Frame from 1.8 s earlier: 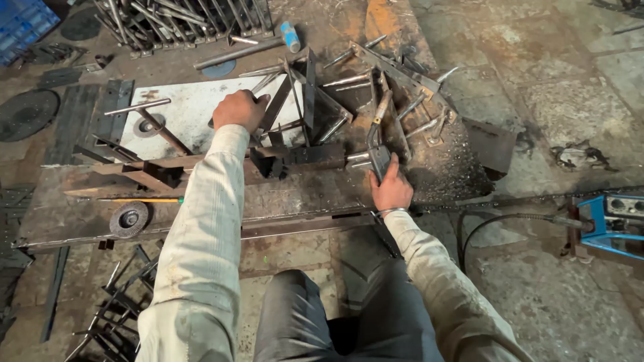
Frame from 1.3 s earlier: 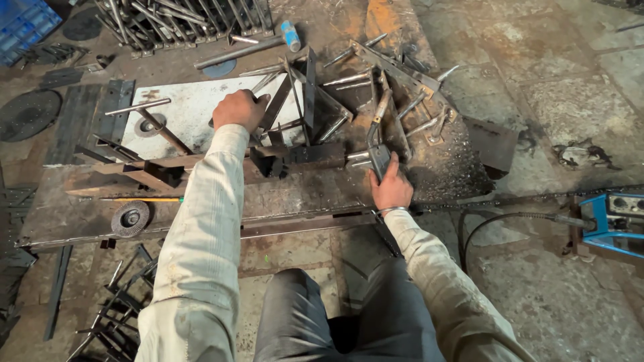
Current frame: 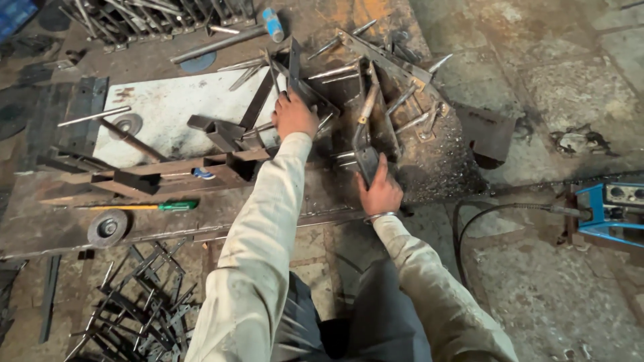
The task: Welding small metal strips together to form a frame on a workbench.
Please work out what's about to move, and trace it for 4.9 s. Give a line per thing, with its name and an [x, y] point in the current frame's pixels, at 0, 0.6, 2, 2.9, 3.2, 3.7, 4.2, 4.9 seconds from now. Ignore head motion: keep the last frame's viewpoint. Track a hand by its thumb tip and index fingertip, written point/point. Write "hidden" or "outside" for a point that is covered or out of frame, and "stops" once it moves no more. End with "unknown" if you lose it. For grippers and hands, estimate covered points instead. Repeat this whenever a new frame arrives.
welding torch: [361, 139] [363, 145] [366, 141] [367, 147] [367, 148] [367, 148] [387, 156] [353, 239]
metal strip with two pins: [295, 70] [301, 78] [311, 98] [288, 189] [283, 194] [275, 202] [271, 209] [268, 205]
left hand: [317, 105]/[286, 85] [302, 108]/[296, 103] [314, 138]/[307, 137] [240, 229]/[245, 206] [242, 226]/[234, 215] [240, 240]/[233, 234] [228, 206]/[224, 207] [232, 205]/[229, 210]
right hand: [357, 173]/[385, 151] [358, 175]/[386, 155] [362, 176]/[389, 155] [362, 175]/[389, 155] [361, 175]/[389, 155] [363, 176]/[390, 156] [375, 183]/[397, 166] [356, 252]/[352, 257]

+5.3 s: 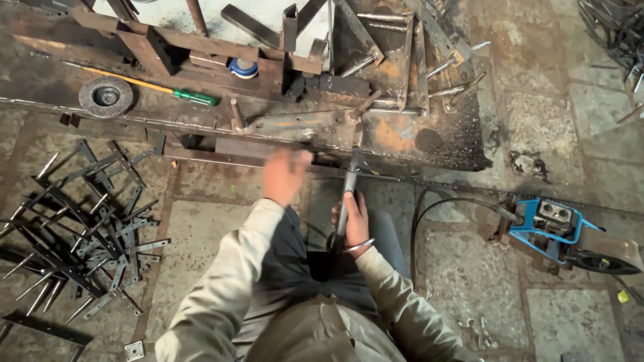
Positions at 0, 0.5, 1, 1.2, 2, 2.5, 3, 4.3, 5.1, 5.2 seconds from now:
left hand: [308, 154]/[288, 148] [349, 173]/[319, 152] [350, 169]/[321, 168] [350, 169]/[318, 169] [349, 168]/[321, 164] [349, 169]/[322, 165] [350, 169]/[318, 171] [350, 167]/[319, 168] [352, 168]/[321, 161] [351, 168]/[320, 161]

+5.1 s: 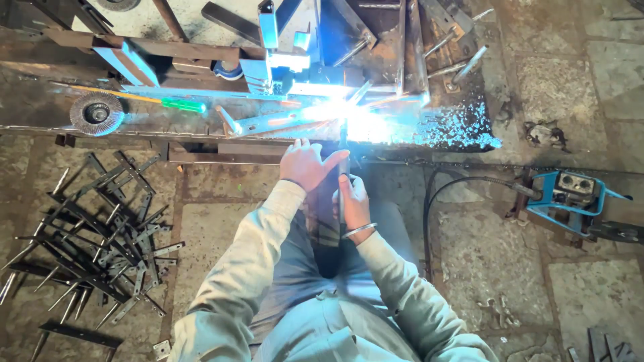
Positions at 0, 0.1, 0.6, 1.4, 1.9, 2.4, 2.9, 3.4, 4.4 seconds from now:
welding torch: [343, 163] [344, 163] [346, 162] [344, 164] [346, 164] [346, 164] [361, 168] [307, 167] [280, 169]
left hand: [345, 156]/[314, 151] [344, 156]/[313, 150] [348, 155]/[316, 160] [346, 157]/[313, 152] [349, 157]/[315, 155] [347, 157]/[313, 146] [332, 158]/[309, 145] [274, 145]/[266, 136] [272, 159]/[290, 168]
right hand: [343, 176]/[339, 177] [344, 176]/[340, 178] [346, 175]/[341, 177] [345, 177]/[340, 179] [346, 177]/[343, 180] [346, 177]/[342, 177] [360, 183]/[356, 178] [315, 182]/[315, 187] [288, 182]/[296, 187]

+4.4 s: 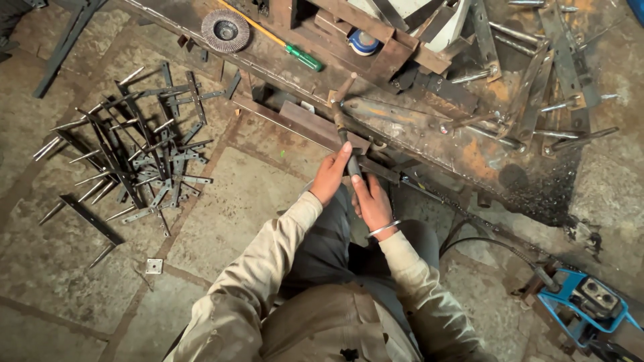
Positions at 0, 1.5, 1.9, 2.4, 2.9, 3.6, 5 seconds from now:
left hand: [347, 148]/[355, 163] [348, 145]/[356, 147] [349, 144]/[364, 155] [351, 146]/[363, 154] [352, 146]/[360, 158] [352, 145]/[364, 154] [355, 149]/[363, 159]

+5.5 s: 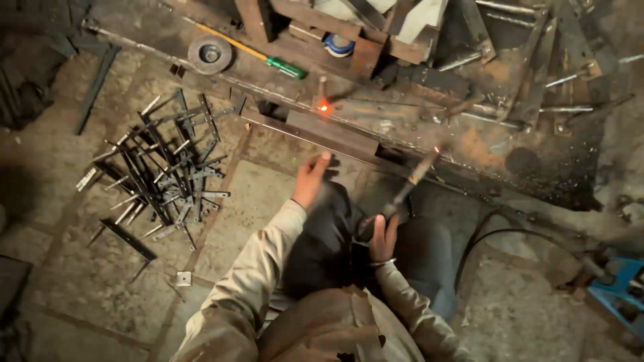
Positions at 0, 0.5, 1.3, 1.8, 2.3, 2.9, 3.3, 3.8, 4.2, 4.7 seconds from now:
welding torch: [401, 196] [386, 194] [391, 192] [389, 196] [396, 197] [379, 199] [383, 200] [379, 194] stops
metal strip with two pins: [382, 111] [384, 108] [250, 146] [217, 237] [214, 245] hidden hidden hidden hidden hidden
metal strip with two pins: [525, 66] [525, 66] [525, 66] [525, 66] [525, 66] [525, 66] [525, 66] [499, 71] [498, 54] [510, 50]
left hand: [324, 154]/[333, 157] [337, 80]/[330, 89] [162, 126]/[177, 143] [224, 216]/[222, 228] [198, 242]/[192, 250] [177, 152]/[168, 148] [381, 137]/[378, 126] [472, 114]/[460, 90] [467, 93]/[453, 87] [447, 36]/[449, 44]
right hand: [380, 215]/[382, 207] [368, 207]/[367, 208] [375, 201]/[379, 195] [377, 200]/[382, 191] [383, 203]/[388, 194] [363, 209]/[364, 207] [367, 205]/[369, 204] [359, 199]/[363, 202] [365, 200]/[370, 198] [365, 199]/[365, 199]

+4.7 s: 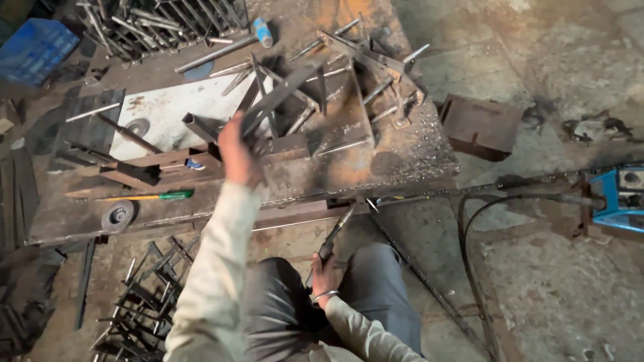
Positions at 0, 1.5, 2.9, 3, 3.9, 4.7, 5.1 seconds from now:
welding torch: [331, 238] [345, 249] [345, 247] [345, 248] [349, 242] [351, 239] [355, 239]
metal strip with two pins: [277, 99] [218, 205] [251, 174] [256, 174] [150, 188] [227, 175] [244, 169]
left hand: [235, 115]/[248, 116] [308, 148]/[282, 132] [222, 165]/[224, 163] [229, 170]/[223, 168] [314, 149]/[323, 156] [219, 136]/[223, 147] [233, 153]/[228, 152]
right hand: [314, 253]/[323, 253] [334, 251]/[342, 250] [332, 251]/[344, 253] [333, 250]/[340, 253] [336, 248]/[343, 249] [339, 245]/[346, 244] [342, 245]/[347, 246]

